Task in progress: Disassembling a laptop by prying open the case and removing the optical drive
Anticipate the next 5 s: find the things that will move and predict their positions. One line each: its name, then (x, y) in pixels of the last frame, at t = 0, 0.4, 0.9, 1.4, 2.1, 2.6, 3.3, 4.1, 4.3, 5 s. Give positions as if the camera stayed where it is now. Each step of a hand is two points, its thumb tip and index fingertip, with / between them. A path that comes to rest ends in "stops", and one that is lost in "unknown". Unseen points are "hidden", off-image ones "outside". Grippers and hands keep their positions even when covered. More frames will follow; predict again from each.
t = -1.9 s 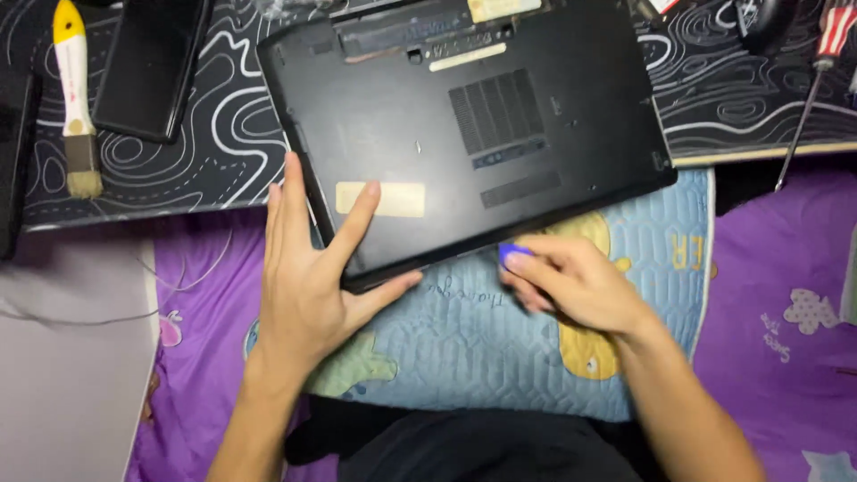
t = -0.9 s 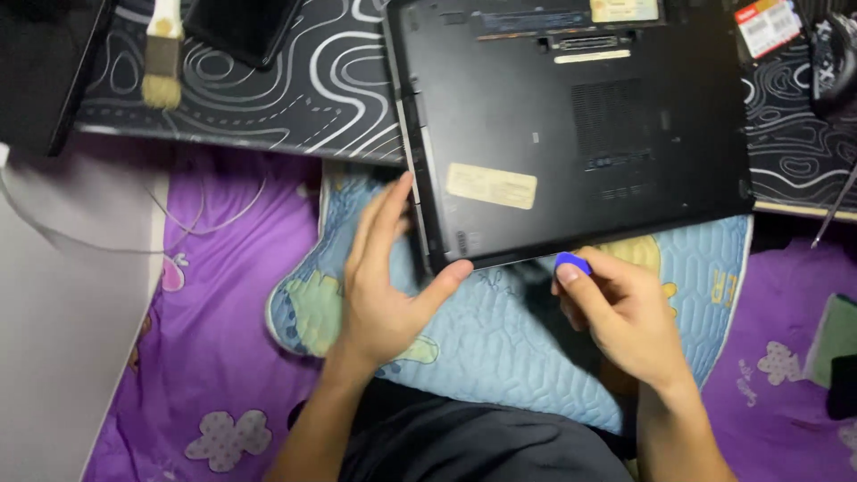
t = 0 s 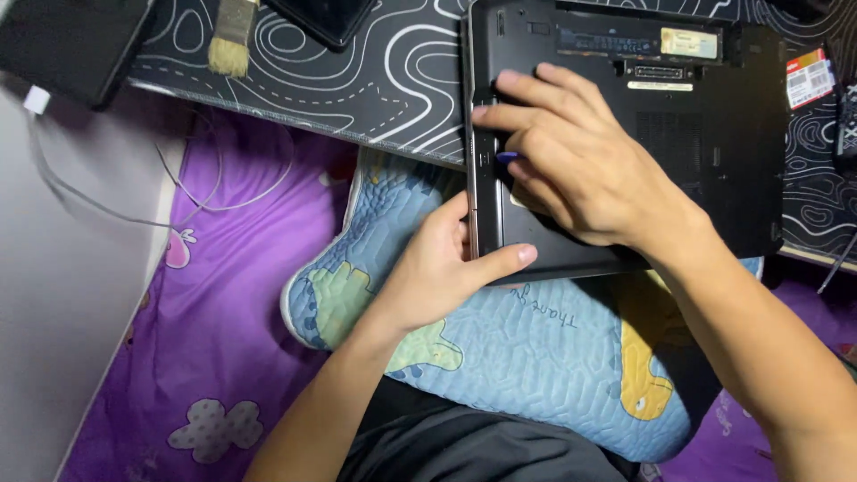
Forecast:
black laptop: (624, 145) (622, 142) (622, 143) (645, 148) (651, 143) (647, 144) (646, 145) (661, 146) stops
silver optical drive: hidden hidden hidden (481, 181) (450, 170) (406, 167) (413, 168) (256, 234) (297, 243) (373, 188)
blue plastic pry pick: (508, 158) (570, 131) (607, 90) (593, 82) (576, 64) (580, 60) stops
left hand: (530, 256)/(522, 209) (527, 249)/(516, 218) (492, 167)/(461, 162) (491, 102)/(464, 138) (418, 83)/(395, 125) (313, 72)/(303, 111) (371, 132)/(309, 100) (304, 189)/(395, 134) (308, 189)/(381, 128) (269, 143)/(267, 109)
right hand: (511, 164)/(510, 158) (560, 137)/(537, 127) (608, 98)/(569, 91) (596, 93)/(564, 93) (579, 81)/(573, 76) (583, 73)/(568, 55) (581, 73)/(570, 52) (584, 70)/(576, 61) stops

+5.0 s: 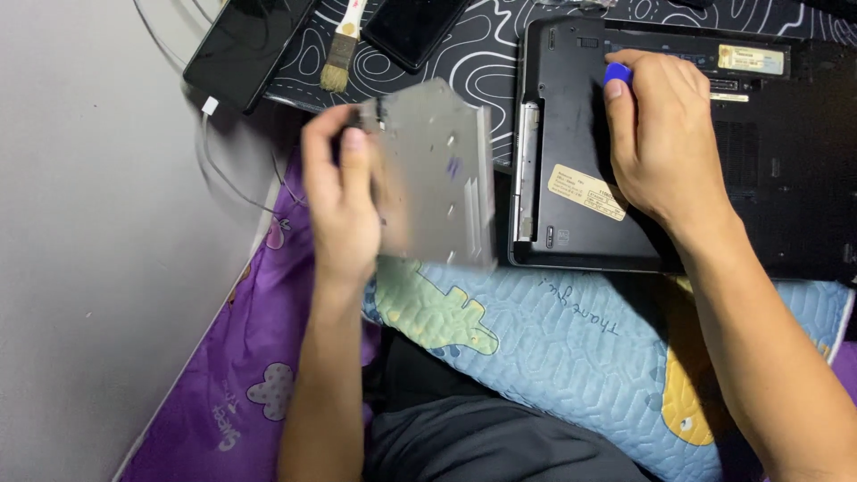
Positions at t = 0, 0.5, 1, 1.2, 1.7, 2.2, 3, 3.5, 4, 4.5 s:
silver optical drive: (426, 177) (410, 153) (418, 85) (412, 101) (440, 127) (425, 138) (413, 110) (415, 97) stops
blue plastic pry pick: (617, 74) (616, 73) (622, 72) (620, 70) (619, 73) (619, 73) (620, 73) (624, 76) (636, 72) (688, 50)
left hand: (351, 136)/(353, 113) (339, 122)/(321, 103) (344, 66)/(333, 51) (344, 64)/(339, 36) (388, 61)/(387, 26) (354, 97)/(345, 74) (347, 80)/(323, 60) (439, 143)/(379, 90) (533, 210)/(515, 160) (564, 268)/(570, 217)
right hand: (617, 84)/(613, 78) (615, 84)/(612, 78) (622, 83)/(611, 73) (619, 81)/(611, 68) (617, 84)/(609, 70) (616, 84)/(608, 70) (620, 84)/(610, 71) (623, 87)/(614, 76) (637, 82)/(622, 72) (686, 52)/(649, 56)

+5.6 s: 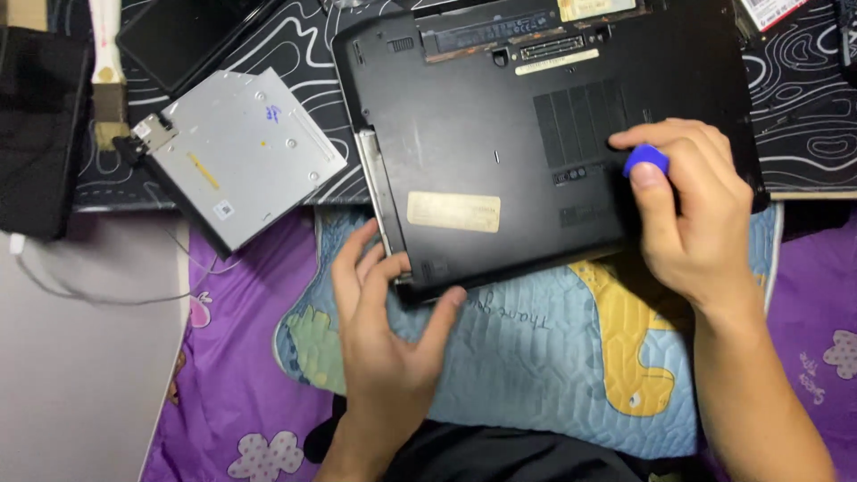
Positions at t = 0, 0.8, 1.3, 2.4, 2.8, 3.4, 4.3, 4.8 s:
black laptop: (549, 134) (540, 137) (546, 140) (530, 149) (527, 155) (533, 161) (558, 156) (557, 147)
blue plastic pry pick: (645, 161) (578, 237) (745, 129) (361, 330) (362, 345) (438, 11) (413, 32) (412, 32)
left hand: (452, 293)/(419, 270) (470, 287)/(405, 262) (494, 281)/(409, 258) (411, 295)/(411, 294) (413, 267)/(419, 280) (400, 166)/(370, 67) (490, 214)/(374, 130) (467, 238)/(412, 213)
right hand: (648, 162)/(626, 158) (577, 248)/(567, 233) (746, 141)/(729, 113) (369, 343)/(401, 324) (368, 353)/(391, 330) (441, 18)/(489, 33) (406, 41)/(460, 22) (409, 37)/(428, 39)

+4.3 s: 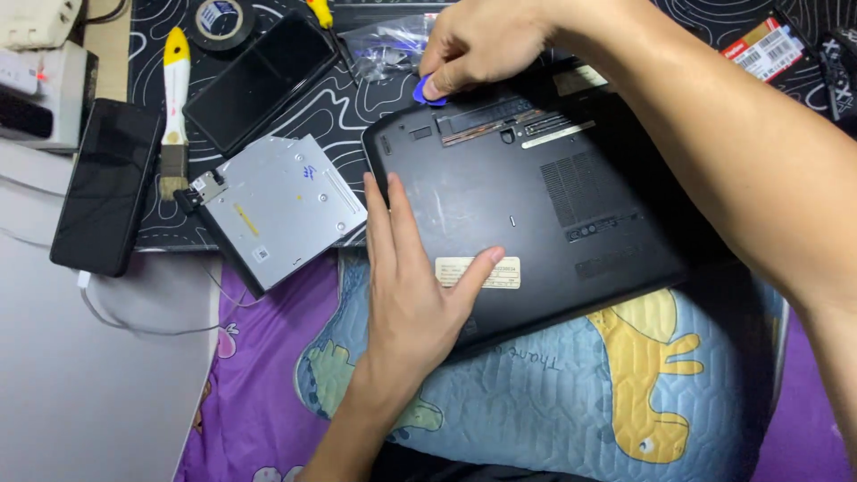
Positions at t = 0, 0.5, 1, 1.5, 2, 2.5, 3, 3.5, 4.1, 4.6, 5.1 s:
black laptop: (556, 201) (553, 193) (543, 183) (548, 182) (566, 194) (544, 188) (527, 191) (528, 194) (582, 166) (582, 171) (562, 188)
blue plastic pry pick: (427, 91) (426, 93) (411, 91) (594, 259) (667, 285) (764, 190) (687, 175) (613, 185) (707, 5) (582, 34) hidden
left hand: (495, 252)/(391, 177) (473, 273)/(423, 250) (457, 262)/(428, 248) (442, 280)/(421, 253) (446, 285)/(427, 268) (438, 253)/(399, 249) (402, 248)/(392, 252) (393, 239)/(386, 243) (639, 115)/(604, 98) (604, 117)/(574, 104) (587, 89)/(562, 111)
right hand: (421, 99)/(469, 83) (424, 97)/(440, 99) (411, 99)/(434, 107) (600, 254)/(603, 255) (669, 281)/(659, 278) (763, 188)/(753, 179) (684, 183)/(685, 181) (625, 186)/(618, 168) (706, 1)/(688, 27) (587, 39)/(591, 40) (556, 89)/(594, 62)

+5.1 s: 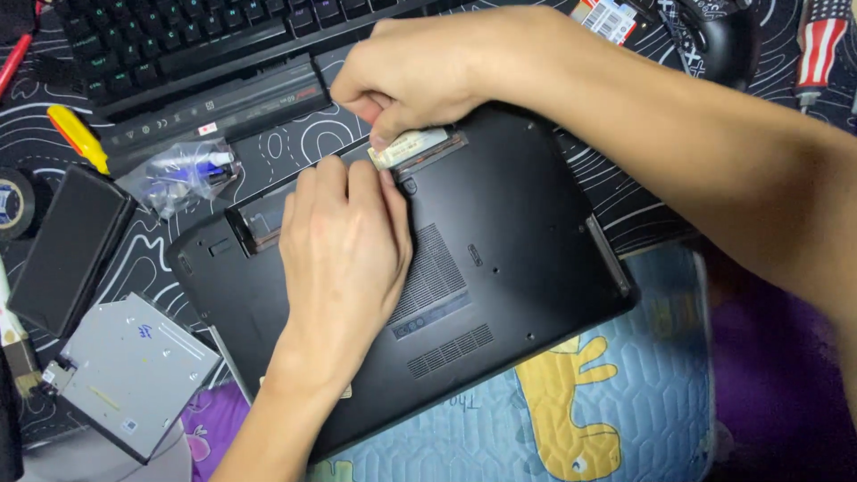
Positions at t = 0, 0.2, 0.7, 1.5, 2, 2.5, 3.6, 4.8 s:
black laptop: (404, 274) (405, 275) (404, 272) (388, 279) (385, 278) (386, 281) (412, 268) (387, 313)
left hand: (383, 176)/(370, 202) (396, 179)/(379, 202) (503, 170)/(460, 164) (650, 306)/(607, 274) (604, 324)/(601, 275) (613, 323)/(589, 315) (624, 316)/(590, 306) (626, 348)/(599, 337)
right hand: (378, 155)/(400, 121) (380, 152)/(396, 120) (382, 146)/(392, 117) (373, 152)/(387, 118) (368, 148)/(388, 115) (365, 150)/(398, 111) (577, 289)/(600, 313) (619, 301)/(622, 339)

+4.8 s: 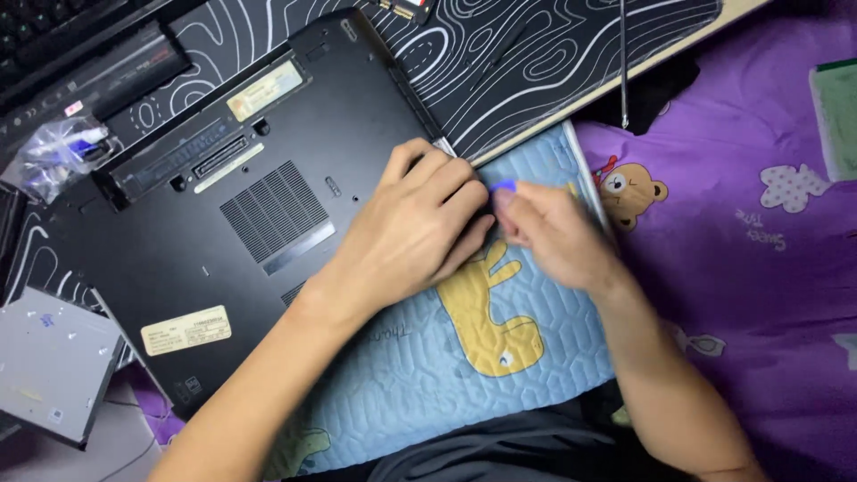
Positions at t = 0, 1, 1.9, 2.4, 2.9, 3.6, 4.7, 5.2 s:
black laptop: (261, 221) (289, 193) (264, 220) (255, 235) (259, 216) (271, 211) (252, 221) (259, 220)
blue plastic pry pick: (503, 190) (498, 217) (445, 264) (436, 269) (421, 247) (402, 267) (311, 345) (319, 345)
left hand: (490, 214)/(468, 212) (504, 173)/(466, 192) (511, 177)/(480, 193) (201, 355)/(157, 322) (277, 348)/(202, 310) (225, 187)/(197, 168) (145, 231)/(129, 199) (149, 239)/(136, 200)
right hand: (503, 193)/(515, 228) (489, 223)/(491, 257) (436, 260)/(430, 299) (446, 261)/(449, 291) (431, 260)/(428, 275) (407, 264)/(417, 296) (316, 337)/(328, 365) (319, 345)/(330, 365)

